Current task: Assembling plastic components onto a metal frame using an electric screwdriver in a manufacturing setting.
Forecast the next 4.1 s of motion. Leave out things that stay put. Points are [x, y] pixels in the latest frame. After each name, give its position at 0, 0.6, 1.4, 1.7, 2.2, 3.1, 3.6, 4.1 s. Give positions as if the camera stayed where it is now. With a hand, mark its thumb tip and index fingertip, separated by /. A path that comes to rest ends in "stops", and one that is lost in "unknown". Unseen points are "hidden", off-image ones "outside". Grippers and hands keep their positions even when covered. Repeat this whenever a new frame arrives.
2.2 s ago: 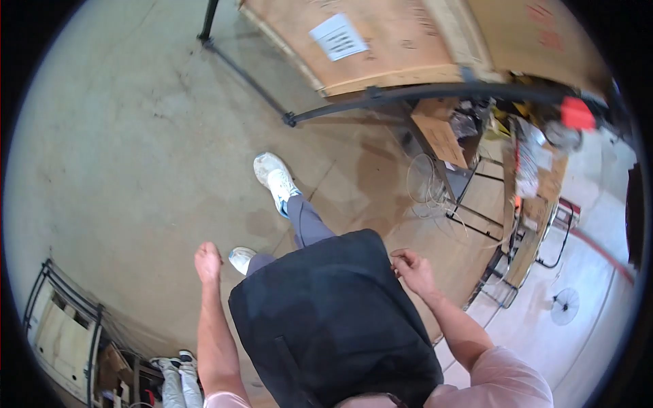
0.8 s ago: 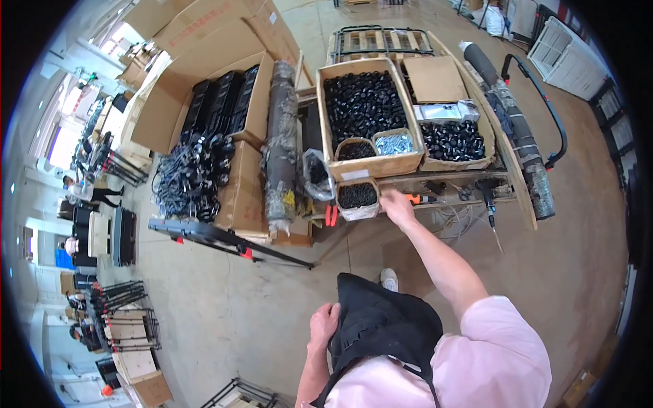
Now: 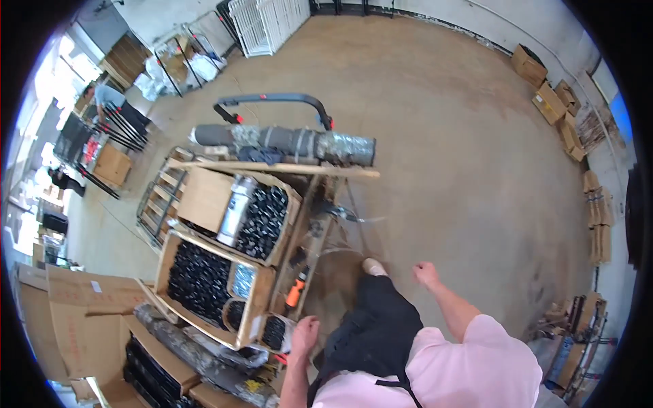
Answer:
black metal frame with red clips: [273, 110] [271, 112] [279, 136] [257, 170] [252, 200] [228, 292] [214, 298] [212, 301]
left hand: [316, 327]/[314, 323] [303, 190]/[304, 190] [189, 146]/[198, 151] [176, 267]/[188, 262] [221, 322]/[224, 327] [234, 377]/[238, 377] [228, 380]/[233, 382] [235, 386]/[235, 388]
right hand: [412, 271]/[412, 274] [326, 127]/[324, 130] [386, 190]/[386, 196] [357, 157]/[352, 173] [322, 159]/[321, 166] [309, 231]/[309, 238] [307, 227]/[307, 234] [313, 234]/[313, 241]

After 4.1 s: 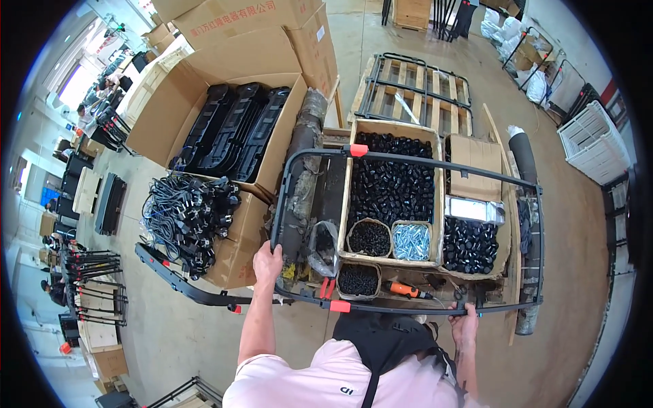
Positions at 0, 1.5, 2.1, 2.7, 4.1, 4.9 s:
black pneumatic drill with hose: [459, 296] [484, 312] [554, 314] [551, 307] [556, 310] [558, 172]
left hand: [279, 247]/[275, 245] [489, 292]/[489, 288] [567, 313]/[562, 314] [562, 305]/[558, 307] [569, 306]/[564, 308] [567, 161]/[564, 167]
right hand: [469, 304]/[462, 304] [486, 327]/[488, 325] [552, 324]/[547, 330] [551, 318]/[544, 325] [549, 315]/[547, 319] [559, 179]/[556, 186]

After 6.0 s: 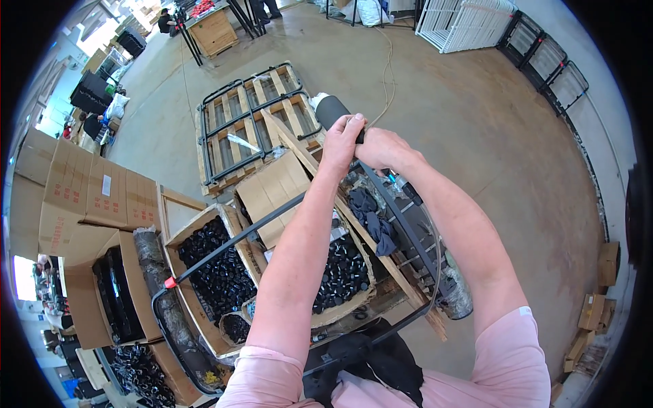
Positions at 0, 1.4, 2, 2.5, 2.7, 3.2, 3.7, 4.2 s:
black pneumatic drill with hose: [360, 139] [280, 253] [208, 325] [202, 311] stops
left hand: [359, 115]/[365, 121] [257, 311]/[269, 307] [201, 317]/[211, 321] [195, 303]/[205, 309] stops
right hand: [362, 152]/[371, 162] [290, 277]/[290, 250] [223, 342]/[208, 324] [215, 328]/[202, 306] [215, 328]/[202, 306] [215, 327]/[203, 309] [216, 328]/[204, 315] [216, 329]/[207, 315]

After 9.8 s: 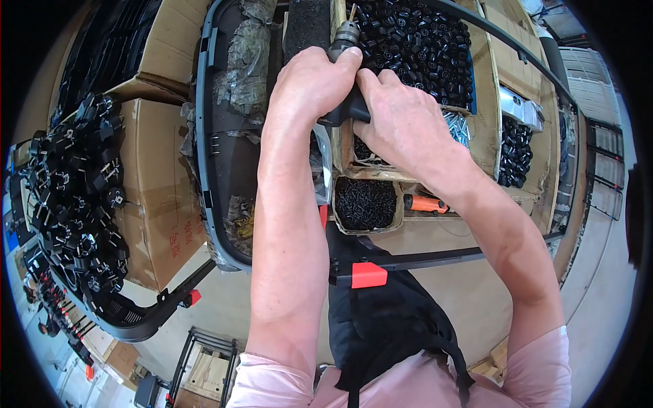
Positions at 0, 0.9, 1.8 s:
black metal frame with red clips: [383, 133] [426, 136] [611, 217]
black pneumatic drill with hose: [347, 73] [551, 245] [575, 324]
left hand: [354, 54]/[326, 70] outside unknown
right hand: [369, 119]/[372, 88] [537, 278]/[559, 249] [570, 321]/[571, 315]

